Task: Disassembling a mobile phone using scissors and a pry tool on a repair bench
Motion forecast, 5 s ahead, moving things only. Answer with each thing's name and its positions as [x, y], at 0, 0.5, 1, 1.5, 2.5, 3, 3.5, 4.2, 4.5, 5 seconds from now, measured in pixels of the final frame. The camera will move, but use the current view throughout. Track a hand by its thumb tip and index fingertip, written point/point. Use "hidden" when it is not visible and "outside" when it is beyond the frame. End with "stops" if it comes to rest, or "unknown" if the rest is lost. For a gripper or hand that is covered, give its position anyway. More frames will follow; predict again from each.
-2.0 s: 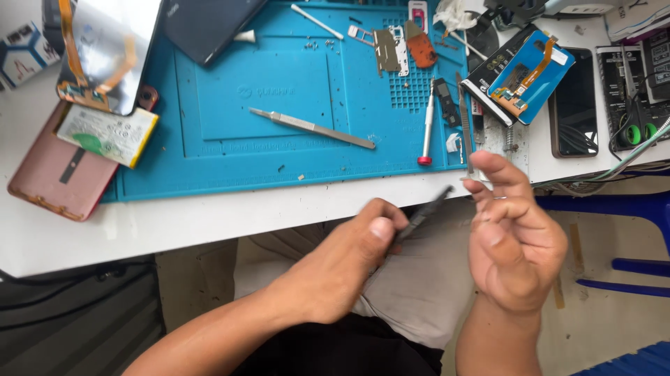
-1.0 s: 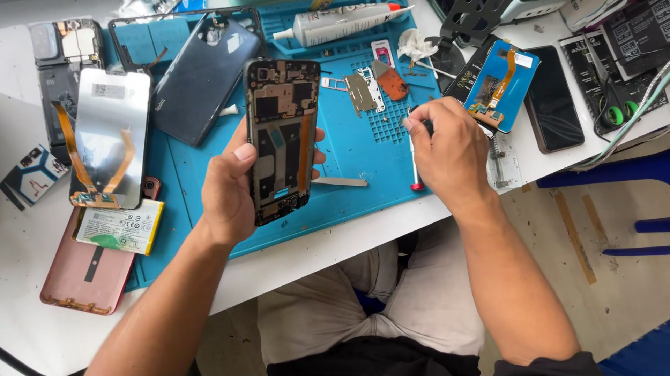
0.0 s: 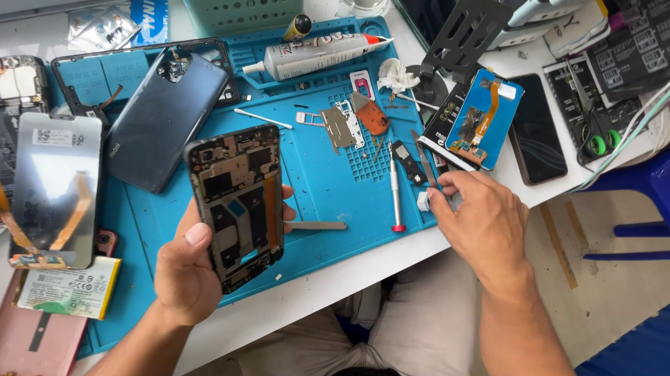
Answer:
black opened phone body: [240, 206] [231, 207] [246, 220] [251, 218] [237, 222] [243, 228] [280, 233] [302, 243] stops
flat-handled metal scalpel: [426, 165] [431, 165] [455, 195] [458, 262] [422, 199] [416, 202] [428, 265] [367, 304] stops
left hand: [207, 228]/[258, 167] [198, 232]/[252, 168] [217, 235]/[264, 174] [224, 240]/[271, 172] [201, 237]/[276, 180] [226, 244]/[283, 183] [264, 257]/[312, 195] [295, 277]/[316, 205] stops
right hand: [435, 192]/[441, 182] [448, 191]/[451, 195] [473, 216]/[471, 216] [482, 280]/[456, 272] [402, 183]/[400, 190] [381, 199]/[377, 189] [382, 247]/[386, 232] [343, 287]/[352, 281] stops

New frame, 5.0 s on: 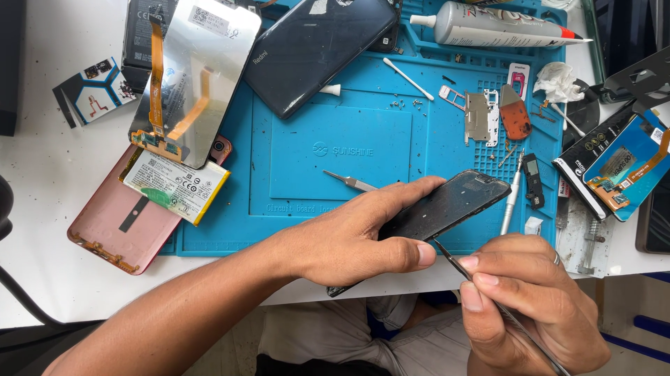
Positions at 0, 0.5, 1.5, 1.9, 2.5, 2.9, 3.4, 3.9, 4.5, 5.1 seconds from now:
black opened phone body: [427, 217] [426, 216] [426, 217] [426, 221] [435, 229] [433, 230] [429, 227] [430, 238] stops
flat-handled metal scalpel: [501, 309] [501, 308] [499, 308] [490, 328] [485, 339] [484, 338] [494, 343] [497, 357] stops
left hand: [426, 251]/[444, 184] [426, 252]/[444, 183] [428, 252]/[447, 187] [437, 259]/[445, 183] [438, 281]/[450, 168] [436, 284]/[448, 174] [443, 278]/[456, 180] [444, 284]/[457, 209] [443, 285]/[456, 209] [442, 282]/[447, 189]
right hand: [473, 285]/[484, 282] [474, 283]/[484, 278] [471, 284]/[481, 279] [456, 299]/[468, 293] [455, 307]/[468, 307] [455, 307]/[468, 307] [458, 304]/[469, 299] [460, 311]/[467, 307] stops

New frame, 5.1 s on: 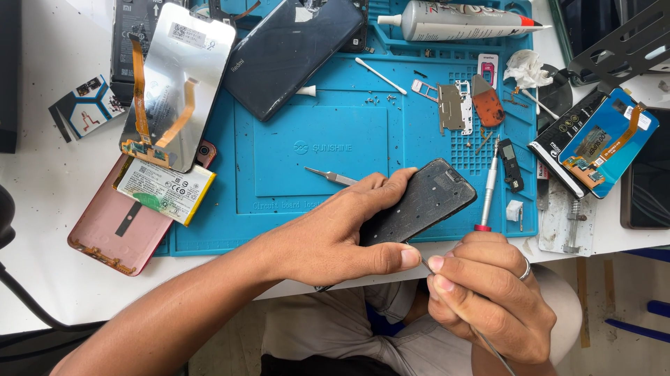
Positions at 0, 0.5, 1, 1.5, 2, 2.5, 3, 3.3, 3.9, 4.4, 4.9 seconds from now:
black opened phone body: [403, 216] [403, 219] [403, 217] [402, 215] [401, 218] [400, 220] [400, 221] [399, 221] [400, 225] [393, 222] [379, 212]
flat-handled metal scalpel: [468, 323] [468, 326] [467, 325] [468, 321] [477, 306] [499, 301] [508, 282] [507, 274] [503, 261] [529, 275] [488, 236]
left hand: [413, 255]/[421, 173] [412, 259]/[428, 185] [413, 257]/[419, 171] [414, 255]/[423, 177] [406, 257]/[422, 182] [405, 256]/[419, 187] [404, 254]/[419, 190] [404, 253]/[421, 193] [405, 254]/[428, 200] [393, 239]/[410, 188] [391, 222]/[419, 197]
right hand: [436, 284]/[441, 282] [434, 283]/[441, 285] [434, 283]/[441, 283] [435, 283]/[441, 281] [443, 281]/[449, 270] [450, 267]/[457, 260] [457, 260]/[463, 253] [459, 258]/[464, 250] [465, 254]/[463, 243] [480, 238]/[482, 230] [454, 208]/[459, 199]

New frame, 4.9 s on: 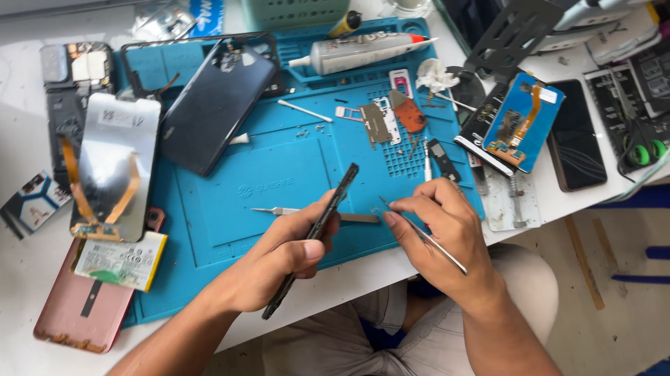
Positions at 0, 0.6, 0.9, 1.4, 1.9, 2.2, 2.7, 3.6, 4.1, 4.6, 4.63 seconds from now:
black opened phone body: [313, 238] [306, 212] [273, 205] [281, 229] [294, 228] [293, 247] [275, 263] [259, 288] stops
flat-handled metal scalpel: [424, 235] [439, 234] [451, 236] [383, 259] [346, 266] [340, 277] [347, 283] [320, 314] [311, 308] stops
left hand: [319, 246]/[352, 215] [300, 234]/[327, 182] [273, 184]/[303, 168] [264, 235]/[291, 172] [292, 251]/[279, 180] [265, 246]/[254, 179] [244, 252]/[233, 211] [228, 285]/[239, 237] [231, 293]/[242, 241] stops
right hand: [388, 217]/[393, 207] [418, 254]/[411, 229] [529, 283]/[415, 222] [389, 274]/[393, 258] [321, 292]/[332, 273] [317, 295]/[325, 279] [358, 306]/[333, 277] [349, 352]/[331, 310] [348, 349]/[328, 313] stops

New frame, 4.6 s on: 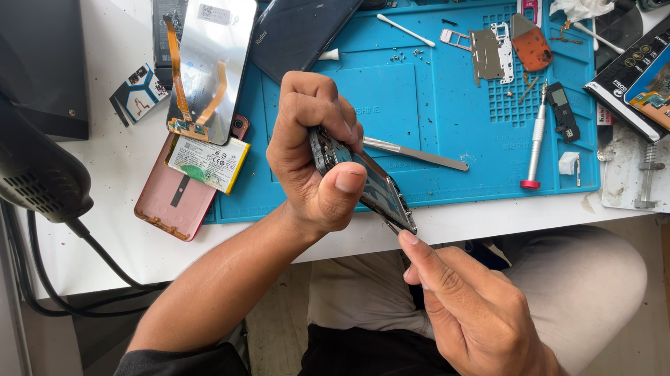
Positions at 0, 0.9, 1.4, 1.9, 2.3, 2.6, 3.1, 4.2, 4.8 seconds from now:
black opened phone body: [366, 185] [379, 195] [389, 202] [394, 206] [398, 209] [400, 205] [401, 205] [400, 190] [400, 194]
flat-handled metal scalpel: [395, 229] [398, 233] [403, 235] [404, 240] [402, 242] [404, 239] [404, 238] [449, 273] [411, 230]
left hand: [351, 171]/[348, 136] [369, 172]/[344, 150] [381, 179]/[350, 156] [390, 188]/[354, 163] [394, 195]/[355, 165] [395, 191]/[355, 162] [397, 189]/[354, 160] [394, 166]/[356, 146] [396, 173]/[355, 151]
right hand: [429, 276]/[412, 236] [444, 280]/[417, 244] [452, 289]/[419, 249] [464, 296]/[419, 255] [481, 301]/[418, 257] [466, 302]/[420, 256] [468, 303]/[420, 254] [472, 289]/[419, 245] [455, 285]/[428, 239]

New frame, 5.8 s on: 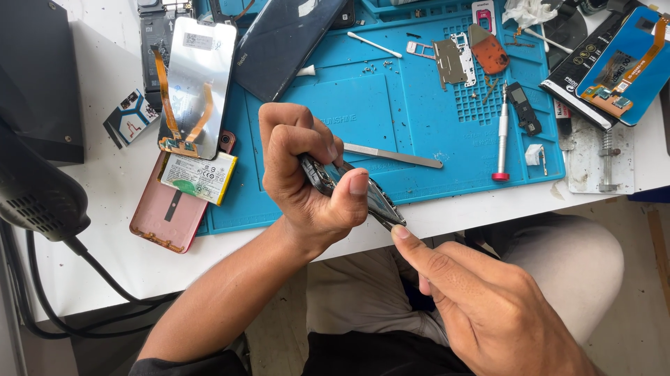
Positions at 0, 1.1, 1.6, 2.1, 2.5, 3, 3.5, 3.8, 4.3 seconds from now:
black opened phone body: [366, 197] [361, 192] [356, 183] [354, 183] [342, 175] [343, 173] [346, 172] [349, 172] [355, 162]
flat-handled metal scalpel: [387, 226] [385, 221] [383, 213] [380, 210] [378, 209] [394, 227] [399, 224] [402, 217] [409, 204]
left hand: [359, 171]/[329, 156] [352, 163]/[327, 152] [343, 147]/[322, 144] [343, 154]/[323, 145] [320, 174]/[324, 143] [324, 172]/[320, 138] [326, 169]/[319, 135] [329, 163]/[320, 132] [325, 129]/[328, 104]
right hand: [434, 275]/[402, 234] [424, 267]/[397, 229] [417, 257]/[396, 218] [409, 251]/[392, 212] [402, 245]/[389, 207] [401, 243]/[393, 205] [403, 241]/[393, 197] [409, 232]/[394, 189] [416, 218]/[405, 187]

